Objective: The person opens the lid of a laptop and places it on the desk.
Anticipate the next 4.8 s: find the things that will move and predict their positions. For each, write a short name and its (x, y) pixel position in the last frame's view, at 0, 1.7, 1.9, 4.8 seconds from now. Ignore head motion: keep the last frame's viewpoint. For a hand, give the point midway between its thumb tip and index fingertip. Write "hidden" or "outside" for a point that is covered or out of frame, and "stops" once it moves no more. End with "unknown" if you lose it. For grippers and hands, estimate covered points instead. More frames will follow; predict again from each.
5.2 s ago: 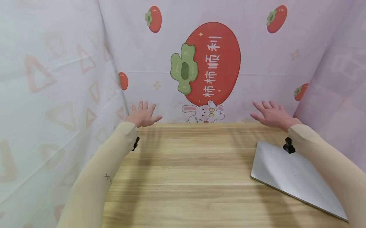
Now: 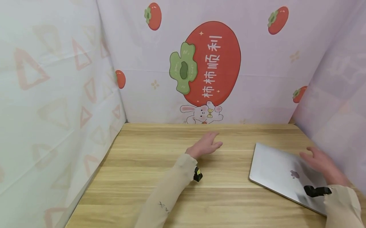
silver laptop: (295, 175) (295, 175) (295, 175) (287, 175)
left hand: (222, 138) (241, 150) (245, 153) (251, 170)
right hand: (307, 151) (320, 165) (324, 167) (323, 173)

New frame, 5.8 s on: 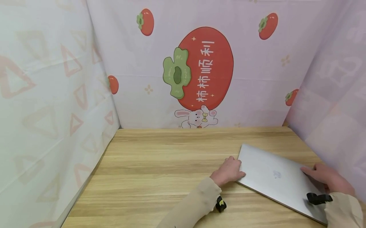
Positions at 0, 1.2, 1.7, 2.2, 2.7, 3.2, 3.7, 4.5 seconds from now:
silver laptop: (277, 176) (270, 174) (267, 172) (264, 171) (261, 170) (259, 169) (254, 167) (250, 165)
left hand: (243, 174) (238, 172) (237, 172) (235, 169) (234, 168) (232, 167) (228, 166) (225, 163)
right hand: (311, 172) (302, 170) (298, 169) (294, 168) (291, 166) (289, 162) (285, 159) (279, 159)

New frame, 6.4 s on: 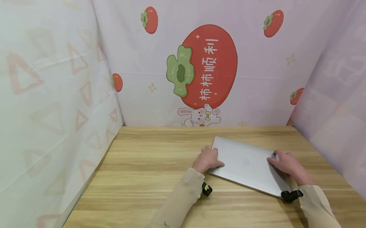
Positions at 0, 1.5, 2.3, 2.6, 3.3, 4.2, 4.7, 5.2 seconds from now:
silver laptop: (246, 163) (240, 162) (236, 162) (235, 161) (234, 161) (228, 160) (226, 159) (224, 158)
left hand: (221, 162) (215, 159) (212, 158) (211, 158) (209, 158) (204, 157) (202, 157) (199, 158)
right hand: (273, 157) (267, 157) (264, 157) (262, 157) (260, 155) (253, 153) (251, 152) (248, 152)

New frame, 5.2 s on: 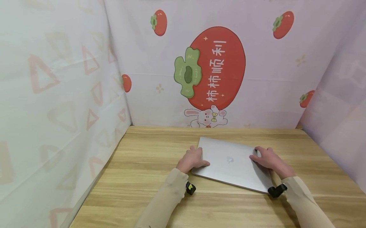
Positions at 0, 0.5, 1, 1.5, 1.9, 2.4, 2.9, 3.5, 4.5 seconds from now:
silver laptop: (230, 160) (228, 160) (226, 159) (223, 160) (220, 159) (215, 158) (213, 158) (211, 158) (209, 158)
left hand: (205, 159) (204, 159) (201, 159) (199, 159) (195, 159) (191, 160) (188, 161) (187, 161) (184, 161)
right hand: (255, 154) (252, 153) (250, 153) (246, 152) (242, 152) (236, 153) (233, 154) (231, 155) (229, 156)

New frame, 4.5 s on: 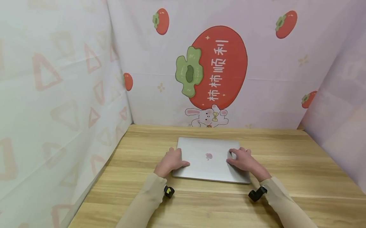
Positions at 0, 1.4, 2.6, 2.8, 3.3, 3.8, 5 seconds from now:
left hand: (185, 161) (181, 162) (180, 165) (180, 168) (179, 167) (177, 168) (174, 168)
right hand: (229, 156) (226, 158) (218, 167) (215, 168) (208, 172) (205, 178) (201, 178)

